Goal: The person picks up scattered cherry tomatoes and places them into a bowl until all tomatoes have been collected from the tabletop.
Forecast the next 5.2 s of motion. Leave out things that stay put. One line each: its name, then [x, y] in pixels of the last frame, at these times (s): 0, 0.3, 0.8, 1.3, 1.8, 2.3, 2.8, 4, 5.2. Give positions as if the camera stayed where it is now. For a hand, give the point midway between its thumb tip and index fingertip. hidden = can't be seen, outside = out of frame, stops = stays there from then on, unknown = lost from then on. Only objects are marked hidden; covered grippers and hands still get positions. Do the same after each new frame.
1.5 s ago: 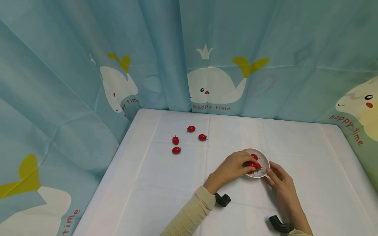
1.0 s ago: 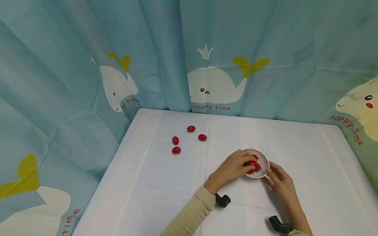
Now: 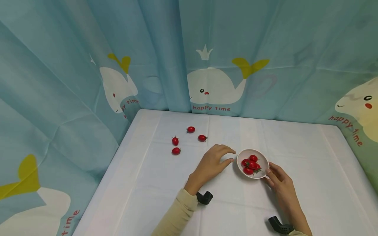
red cherry tomato: [176, 151] [176, 151] [176, 152] [177, 153] [177, 153] [177, 154] [179, 152] [208, 152] [241, 159]
left hand: [235, 157] [223, 154] [198, 150] [185, 151] [181, 154] [179, 154] [181, 153] [209, 153] [242, 160]

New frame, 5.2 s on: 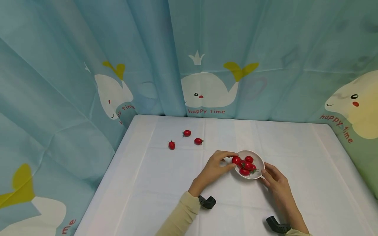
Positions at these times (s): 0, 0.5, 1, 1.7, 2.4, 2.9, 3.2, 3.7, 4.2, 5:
red cherry tomato: [198, 141] [198, 141] [198, 141] [198, 141] [198, 141] [198, 141] [199, 142] [199, 142] [198, 144] [217, 148]
left hand: [238, 161] [244, 164] [244, 162] [244, 158] [237, 151] [217, 141] [208, 140] [201, 142] [201, 144] [222, 150]

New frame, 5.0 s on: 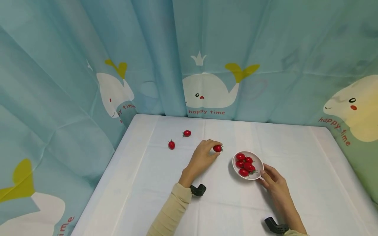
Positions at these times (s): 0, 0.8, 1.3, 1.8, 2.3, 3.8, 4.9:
red cherry tomato: [217, 148] [236, 162] [238, 165] stops
left hand: [221, 150] [240, 163] [243, 166] [242, 166] [242, 166] [188, 139] [174, 143]

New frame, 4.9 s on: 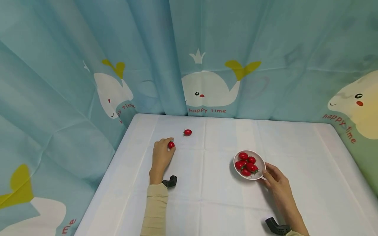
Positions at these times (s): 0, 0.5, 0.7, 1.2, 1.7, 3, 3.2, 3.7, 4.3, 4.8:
red cherry tomato: [171, 145] [170, 145] [172, 143] [182, 140] [200, 143] [229, 159] [232, 161] [240, 166] stops
left hand: [174, 143] [173, 145] [175, 143] [185, 140] [202, 143] [234, 161] [235, 162] [243, 167] stops

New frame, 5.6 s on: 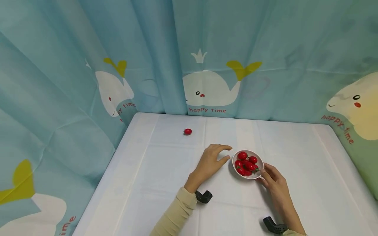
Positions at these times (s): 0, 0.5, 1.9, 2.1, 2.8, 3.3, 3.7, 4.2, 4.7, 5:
red cherry tomato: [188, 132] [188, 132] [188, 132] [188, 133] [196, 135] [209, 141] [218, 146] [231, 154] [239, 158] [242, 161]
left hand: [231, 153] [212, 142] [189, 131] [189, 133] [197, 135] [210, 142] [220, 147] [233, 155] [240, 161] [244, 163]

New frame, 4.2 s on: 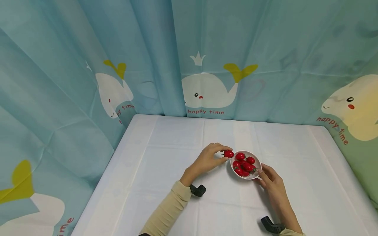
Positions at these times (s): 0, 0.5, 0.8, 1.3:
red cherry tomato: [229, 154] [236, 159] [239, 161] [240, 161]
left hand: [230, 155] [238, 161] [242, 163] [242, 163]

